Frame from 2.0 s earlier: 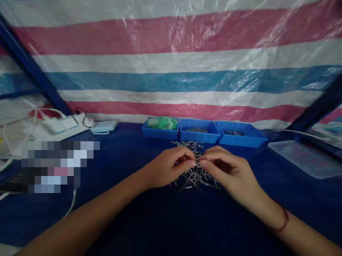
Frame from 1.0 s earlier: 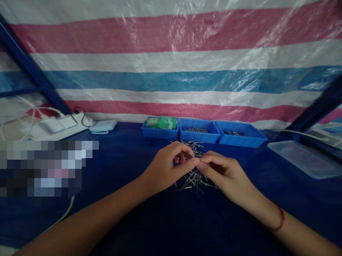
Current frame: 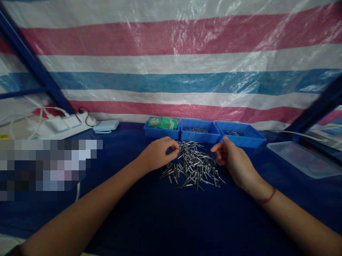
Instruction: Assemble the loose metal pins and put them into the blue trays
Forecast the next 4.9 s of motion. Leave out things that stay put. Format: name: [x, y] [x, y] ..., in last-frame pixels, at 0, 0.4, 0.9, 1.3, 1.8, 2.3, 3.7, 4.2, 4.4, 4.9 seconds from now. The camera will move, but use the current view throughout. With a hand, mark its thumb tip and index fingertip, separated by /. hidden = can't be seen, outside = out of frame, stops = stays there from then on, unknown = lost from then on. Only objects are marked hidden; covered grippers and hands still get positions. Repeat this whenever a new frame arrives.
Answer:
thin metal pin: hidden hidden hidden hidden hidden hidden [174, 150] [196, 159] [198, 159] [197, 162]
left hand: [177, 151]/[179, 151] [182, 158]/[181, 157] [194, 158]/[196, 159] [198, 163]/[200, 162] [199, 163]/[199, 163] [196, 159]/[196, 156] [171, 148]/[169, 150] [193, 160]/[196, 158] [197, 159]/[198, 156] [197, 159]/[198, 159]
right hand: [223, 136]/[212, 151] [218, 139]/[207, 155] [200, 158]/[197, 153] [202, 158]/[199, 158] [201, 160]/[199, 160] [200, 159]/[199, 157] [207, 147]/[204, 161] [197, 165]/[193, 167] [198, 166]/[191, 164] [196, 166]/[189, 163]

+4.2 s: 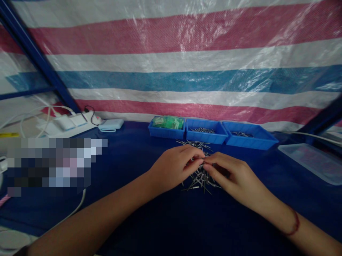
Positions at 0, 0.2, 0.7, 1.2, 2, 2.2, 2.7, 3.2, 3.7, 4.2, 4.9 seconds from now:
thin metal pin: [204, 161] [206, 161] [205, 164] [204, 164] [204, 156] [208, 156] [245, 133] hidden hidden hidden hidden
thin metal pin: hidden hidden hidden hidden hidden hidden hidden hidden [177, 161] [204, 159] [207, 159]
left hand: [201, 161]/[204, 160] [205, 161]/[205, 158] [205, 161]/[206, 161] [205, 160]/[205, 161] [201, 156]/[203, 156] [202, 159]/[204, 160] [182, 149]/[188, 147] [170, 161]/[173, 160] [174, 157]/[172, 160] [200, 155]/[201, 162] [209, 164]/[208, 170]
right hand: [205, 167]/[201, 169] [206, 168]/[198, 165] [204, 168]/[196, 165] [202, 169]/[195, 165] [208, 161]/[207, 161] [213, 161]/[211, 158] [249, 128]/[253, 130] [210, 163]/[207, 162] [208, 168]/[202, 168] [207, 166]/[204, 162] [210, 162]/[206, 161]

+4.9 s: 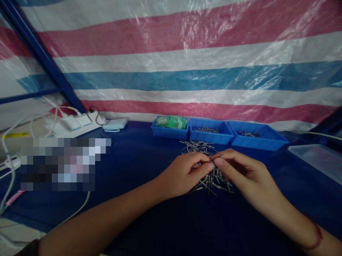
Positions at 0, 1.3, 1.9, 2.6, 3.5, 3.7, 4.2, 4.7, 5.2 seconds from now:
thin metal pin: hidden hidden hidden hidden [210, 157] [211, 159] [211, 160] [207, 159] [252, 135]
left hand: [213, 165]/[213, 172] [213, 165]/[214, 171] [210, 164]/[210, 161] [180, 140]/[185, 136] [207, 159]/[209, 160] [209, 162]/[211, 164] [211, 165]/[211, 165] [208, 162]/[207, 160] [205, 153]/[204, 142]
right hand: [215, 163]/[211, 162] [214, 164]/[212, 163] [214, 163]/[212, 160] [249, 133]/[243, 142] [213, 163]/[210, 158] [215, 162]/[212, 160] [216, 163]/[211, 160] [211, 165]/[207, 165] [260, 134]/[251, 137]

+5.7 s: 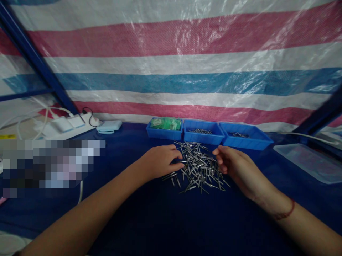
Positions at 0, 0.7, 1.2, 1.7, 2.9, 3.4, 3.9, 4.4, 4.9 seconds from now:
left hand: [183, 165]/[181, 161] [184, 157]/[190, 154] [199, 163]/[199, 162] [201, 166]/[204, 167] [202, 165]/[204, 169] [202, 165]/[203, 170] [203, 166]/[203, 173] [203, 167]/[202, 173] [200, 161]/[199, 161]
right hand: [217, 147]/[214, 155] [208, 154]/[208, 163] [202, 162]/[203, 163] [203, 163]/[202, 163] [202, 165]/[201, 162] [202, 165]/[198, 162] [202, 165]/[200, 164] [203, 165]/[200, 164] [203, 162]/[201, 161]

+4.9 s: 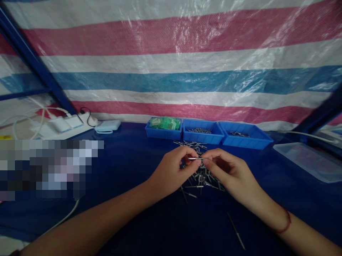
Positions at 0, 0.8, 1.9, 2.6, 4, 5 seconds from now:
thin metal pin: [236, 231] [236, 231] [213, 171] [202, 162] [201, 161] hidden
left hand: [200, 161]/[199, 161] [226, 227]/[232, 219] [210, 175]/[213, 175] [202, 162]/[204, 159] [199, 158]/[204, 156] [190, 150]/[192, 145]
right hand: [203, 162]/[201, 161] [238, 132]/[233, 141] [207, 161]/[204, 155] [204, 167]/[202, 165] [201, 166]/[199, 166] [240, 128]/[240, 130]

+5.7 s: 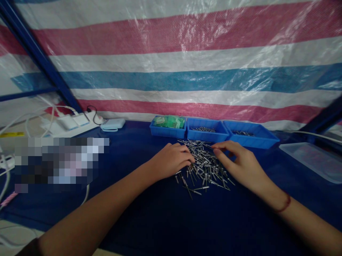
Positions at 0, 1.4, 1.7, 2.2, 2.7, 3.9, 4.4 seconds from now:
left hand: [191, 163]/[195, 164] [204, 154]/[204, 155] [204, 154]/[206, 154] [202, 154]/[203, 158] [182, 156]/[186, 158] [182, 161]/[185, 158] [194, 153]/[196, 143]
right hand: [215, 150]/[211, 150] [207, 161]/[205, 170] [207, 161]/[202, 162] [212, 159]/[211, 162] [257, 123]/[257, 128] [207, 166]/[201, 164] [208, 163]/[204, 160]

